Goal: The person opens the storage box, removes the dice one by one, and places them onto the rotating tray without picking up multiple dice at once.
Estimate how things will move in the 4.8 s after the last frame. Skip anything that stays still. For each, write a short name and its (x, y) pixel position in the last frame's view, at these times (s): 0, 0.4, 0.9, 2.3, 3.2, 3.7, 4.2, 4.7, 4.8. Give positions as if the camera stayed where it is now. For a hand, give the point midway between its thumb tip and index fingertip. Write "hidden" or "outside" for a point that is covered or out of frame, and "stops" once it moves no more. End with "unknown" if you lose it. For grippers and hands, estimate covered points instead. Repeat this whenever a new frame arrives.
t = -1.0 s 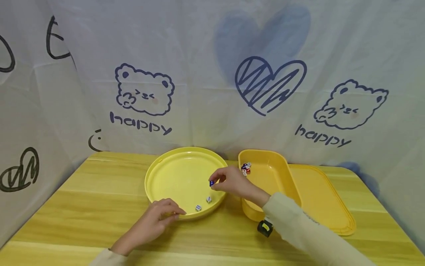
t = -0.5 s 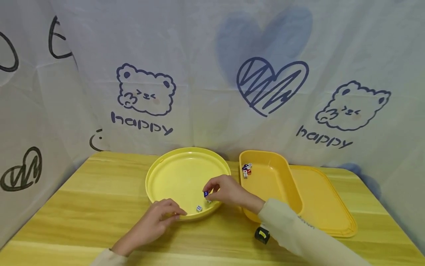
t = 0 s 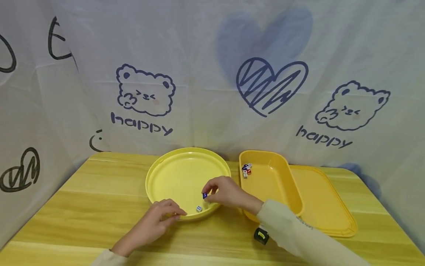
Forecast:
blue die: (205, 195) (208, 206) stops
right hand: (203, 195) (204, 195) (208, 184) (249, 148) (248, 160) (247, 162) stops

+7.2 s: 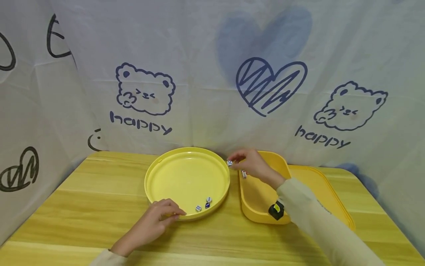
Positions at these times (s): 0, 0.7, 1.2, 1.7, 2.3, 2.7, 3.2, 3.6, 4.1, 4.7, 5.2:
white die with blue pips: (230, 163) (223, 168) (219, 173) (219, 189) stops
right hand: (228, 162) (220, 169) (218, 172) (216, 179) (220, 173) (222, 167) (231, 156) (241, 155) (245, 159) (244, 169) (244, 171)

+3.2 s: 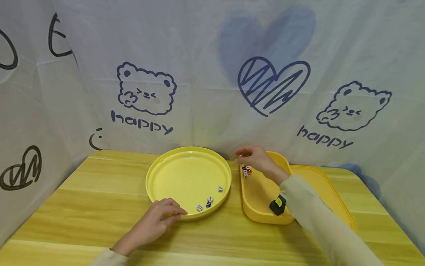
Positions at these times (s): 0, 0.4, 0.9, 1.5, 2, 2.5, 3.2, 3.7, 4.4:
red die: (250, 172) (250, 172) (250, 172) (249, 170) (249, 171) (250, 170) (246, 164) (240, 161) (238, 161)
right hand: (233, 156) (242, 155) (247, 159) (246, 169) (245, 171) (246, 170) (244, 164) (237, 162) (234, 162)

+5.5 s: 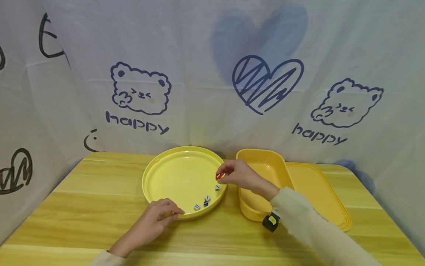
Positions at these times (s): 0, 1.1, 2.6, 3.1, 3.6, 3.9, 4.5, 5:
red die: (218, 176) (211, 184) (213, 197) stops
right hand: (216, 176) (210, 183) (214, 174) (230, 154) (242, 153) (244, 154) (242, 160) (241, 163)

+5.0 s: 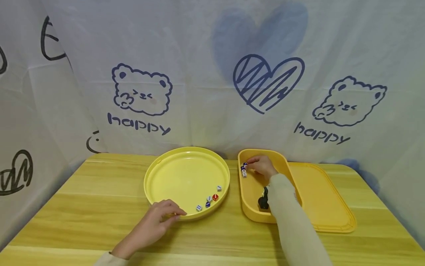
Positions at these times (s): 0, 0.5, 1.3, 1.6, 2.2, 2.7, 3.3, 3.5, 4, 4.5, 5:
white die with red pip: (245, 166) (245, 166) (245, 166) (246, 165) (251, 160) (249, 151) (243, 154) (241, 154) (236, 156) (234, 164) (221, 182)
right hand: (243, 164) (243, 165) (242, 164) (242, 165) (247, 159) (245, 150) (239, 154) (238, 154) (233, 157) (230, 164) (220, 181)

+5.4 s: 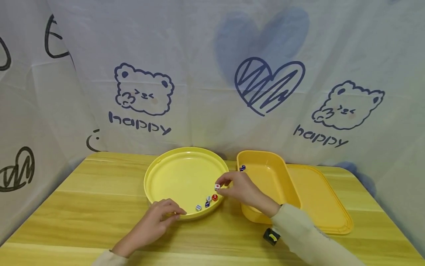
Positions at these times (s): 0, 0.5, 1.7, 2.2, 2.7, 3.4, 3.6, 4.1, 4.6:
white die with red pip: (217, 187) (204, 194) (201, 200) stops
right hand: (215, 186) (203, 193) (203, 187) (206, 183) (215, 167) (239, 153) (242, 154) (243, 160) (242, 164)

